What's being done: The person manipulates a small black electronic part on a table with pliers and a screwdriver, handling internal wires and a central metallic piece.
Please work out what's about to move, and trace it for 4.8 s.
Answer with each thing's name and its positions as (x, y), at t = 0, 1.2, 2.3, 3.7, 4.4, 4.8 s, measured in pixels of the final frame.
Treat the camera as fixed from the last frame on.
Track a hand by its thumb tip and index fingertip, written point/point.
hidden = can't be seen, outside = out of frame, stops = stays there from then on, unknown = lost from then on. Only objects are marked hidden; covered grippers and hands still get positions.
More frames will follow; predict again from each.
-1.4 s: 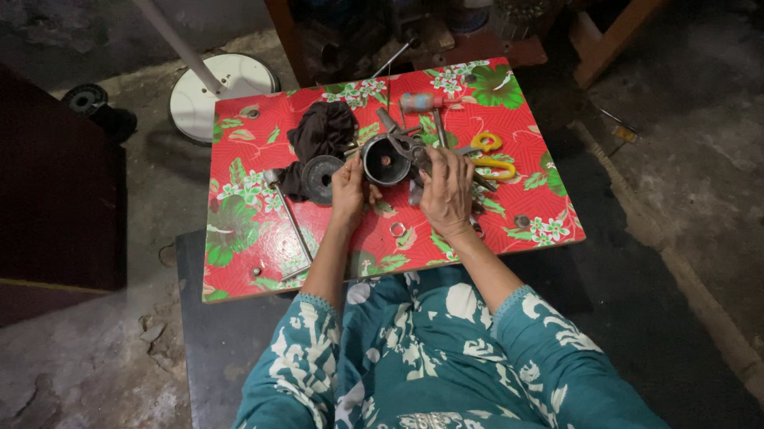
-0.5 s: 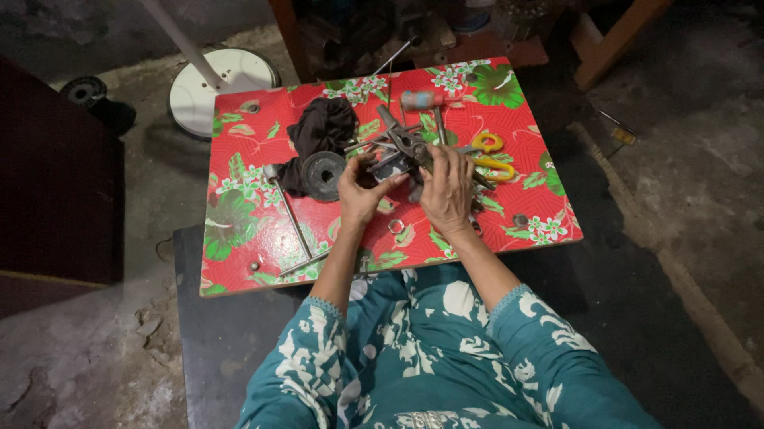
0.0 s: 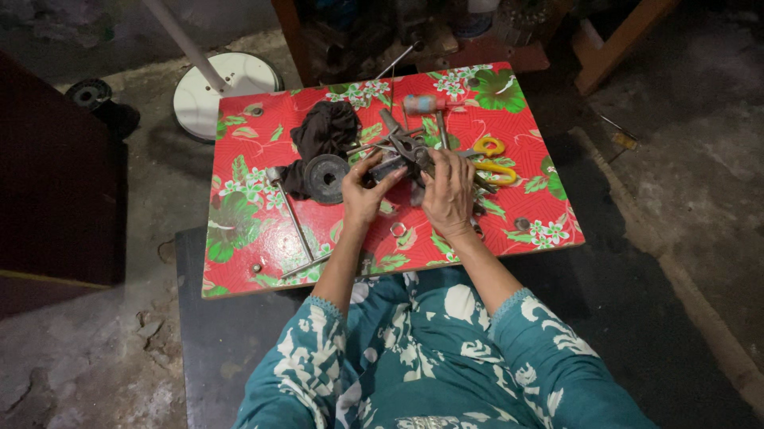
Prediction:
metal combination pliers: (419, 157) (405, 167) (418, 173) (437, 179) stops
thin metal screwdriver rod: (368, 147) (368, 147) (368, 147) (384, 138) (389, 132) (374, 135)
left hand: (399, 176)/(383, 156) (404, 190)/(340, 137) (410, 193)/(348, 139) (403, 176)/(341, 140) (391, 153)/(389, 152) (384, 151)/(384, 145)
right hand: (427, 173)/(434, 148) (410, 185)/(398, 161) (421, 190)/(421, 162) (419, 132)/(418, 126) (399, 108)/(400, 71) (431, 200)/(445, 157)

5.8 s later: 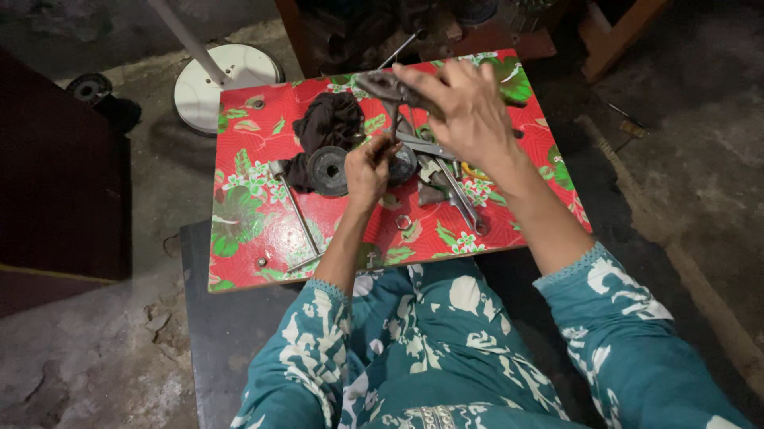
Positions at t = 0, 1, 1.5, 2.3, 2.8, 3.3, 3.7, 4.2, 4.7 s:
metal combination pliers: (412, 95) (413, 111) (418, 114) (429, 164) (431, 158) (431, 159) (430, 158) (435, 101) (421, 79)
thin metal screwdriver rod: (394, 127) (397, 132) (395, 134) (384, 114) (388, 124) (394, 120) stops
left hand: (391, 148)/(391, 142) (387, 158)/(395, 143) (386, 162)/(395, 145) (389, 128)/(389, 122) (388, 114)/(381, 104) (395, 112)/(390, 94) (397, 112)/(394, 102) (403, 124)/(399, 117) (399, 124)/(397, 112)
right hand: (431, 111)/(399, 71) (430, 127)/(396, 88) (430, 124)/(401, 85) (434, 178)/(430, 143) (429, 180)/(441, 148) (433, 179)/(438, 150) (433, 177)/(438, 150) (437, 123)/(441, 75) (430, 107)/(412, 59)

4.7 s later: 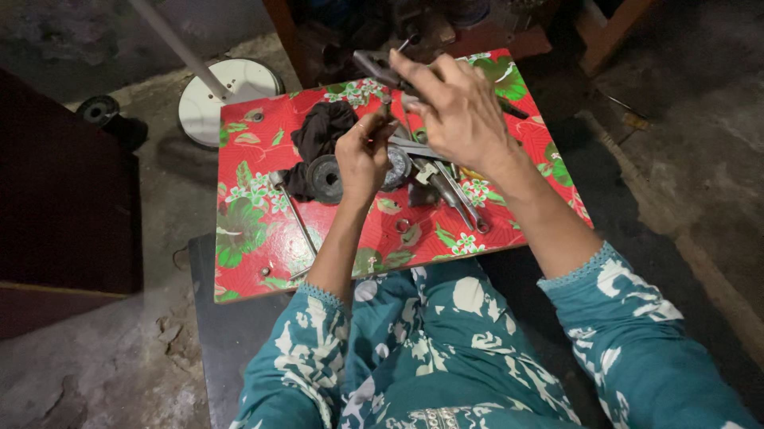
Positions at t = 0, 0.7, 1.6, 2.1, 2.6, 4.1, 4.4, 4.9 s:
metal combination pliers: (406, 82) (401, 104) (418, 152) (422, 162) (426, 150) (409, 108) (415, 107) (415, 106)
right hand: (415, 109)/(394, 64) (417, 119)/(382, 76) (424, 169)/(421, 132) (428, 185)/(425, 147) (430, 170)/(432, 135) (425, 134)/(401, 89) (429, 135)/(408, 88) (426, 134)/(412, 85)

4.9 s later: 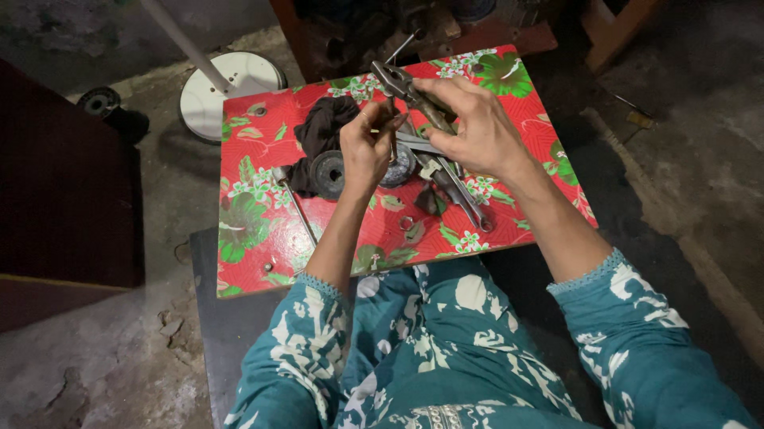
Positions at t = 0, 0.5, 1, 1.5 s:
metal combination pliers: (423, 102) (420, 105) (423, 84) (422, 79)
right hand: (434, 132)/(420, 82) (430, 131)/(413, 81) (442, 115)/(424, 63) (438, 111)/(422, 62)

